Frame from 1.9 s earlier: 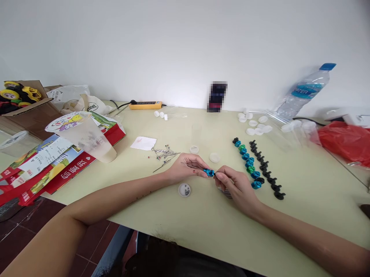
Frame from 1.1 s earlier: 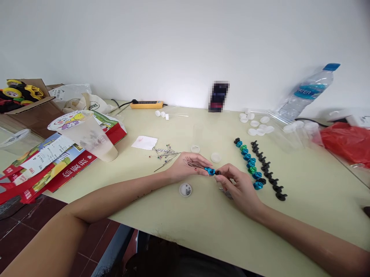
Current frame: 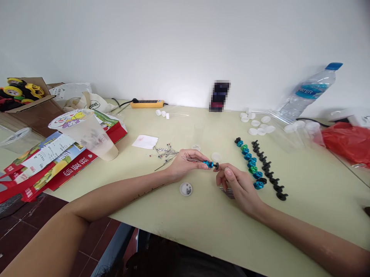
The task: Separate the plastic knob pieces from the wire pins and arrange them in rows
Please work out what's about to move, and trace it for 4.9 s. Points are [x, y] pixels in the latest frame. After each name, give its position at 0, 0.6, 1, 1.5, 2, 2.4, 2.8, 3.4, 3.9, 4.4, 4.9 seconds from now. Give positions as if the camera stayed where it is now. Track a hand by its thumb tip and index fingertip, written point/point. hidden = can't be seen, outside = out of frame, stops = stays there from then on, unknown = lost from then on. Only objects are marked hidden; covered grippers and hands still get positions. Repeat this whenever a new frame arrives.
left hand: [209, 168]/[208, 161] [209, 168]/[209, 161] [210, 170]/[210, 163] [211, 175]/[212, 167] [211, 174]/[211, 166] [212, 172]/[210, 168] stops
right hand: [225, 169]/[217, 175] [227, 171]/[217, 176] [228, 170]/[220, 176] [219, 172]/[220, 181] [218, 171]/[218, 178] [217, 174]/[217, 173] [220, 172]/[220, 184] [220, 172]/[220, 183] [220, 172]/[220, 185] [217, 175]/[218, 174] [219, 173]/[218, 179]

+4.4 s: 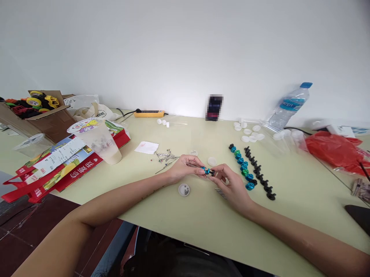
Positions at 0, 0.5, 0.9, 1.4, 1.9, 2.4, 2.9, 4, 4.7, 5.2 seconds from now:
right hand: [212, 175]/[212, 175] [213, 174]/[212, 180] [211, 176]/[212, 175] [214, 175]/[216, 187] [213, 176]/[215, 184] [211, 177]/[212, 176] [212, 176]/[212, 177] [212, 176]/[213, 183] [211, 178]/[213, 178] [210, 178]/[213, 177]

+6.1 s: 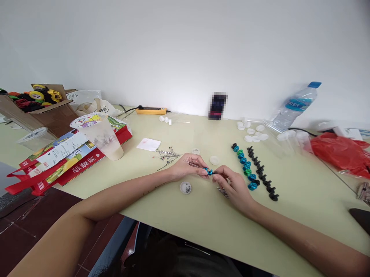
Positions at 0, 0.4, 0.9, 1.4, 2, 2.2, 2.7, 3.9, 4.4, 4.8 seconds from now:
right hand: [215, 174]/[216, 181] [216, 174]/[217, 186] [214, 175]/[216, 184] [213, 176]/[215, 180] [214, 175]/[216, 184] [214, 176]/[216, 182] [215, 174]/[216, 183] [213, 176]/[216, 184] [212, 178]/[215, 177] [215, 174]/[217, 188]

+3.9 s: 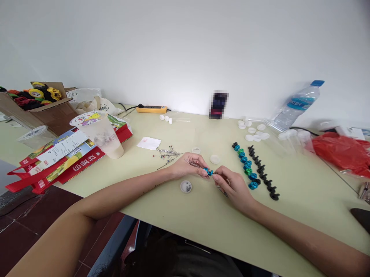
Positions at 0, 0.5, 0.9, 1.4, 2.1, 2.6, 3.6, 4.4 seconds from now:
right hand: [214, 175]/[217, 183] [212, 177]/[215, 176] [216, 173]/[217, 187] [217, 172]/[217, 190] [216, 173]/[218, 186] [213, 176]/[216, 175] [214, 176]/[216, 175] [217, 174]/[217, 187]

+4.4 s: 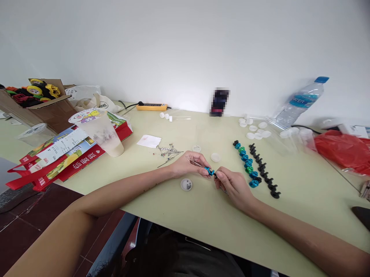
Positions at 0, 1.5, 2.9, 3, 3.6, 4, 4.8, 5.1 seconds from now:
blue and black plastic knob with wire pins: [211, 172] [211, 170] [211, 170] [211, 170] [211, 171] [210, 164] [210, 163] [211, 171]
left hand: [208, 175]/[208, 168] [209, 173]/[208, 167] [209, 172]/[210, 167] [209, 172]/[210, 167] [209, 169]/[208, 168] [206, 162]/[206, 162] [206, 161]/[206, 161] [209, 170]/[208, 167]
right hand: [217, 172]/[218, 185] [214, 174]/[216, 176] [215, 173]/[217, 178] [216, 174]/[217, 177] [216, 173]/[217, 177] [221, 170]/[215, 164] [220, 170]/[214, 169] [218, 169]/[218, 182]

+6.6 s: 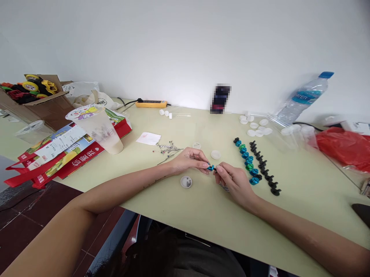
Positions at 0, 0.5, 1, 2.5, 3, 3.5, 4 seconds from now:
right hand: [217, 169]/[218, 179] [216, 169]/[218, 179] [215, 171]/[217, 174] [215, 170]/[217, 175] [215, 170]/[216, 174] [214, 171]/[216, 172] [217, 168]/[218, 182]

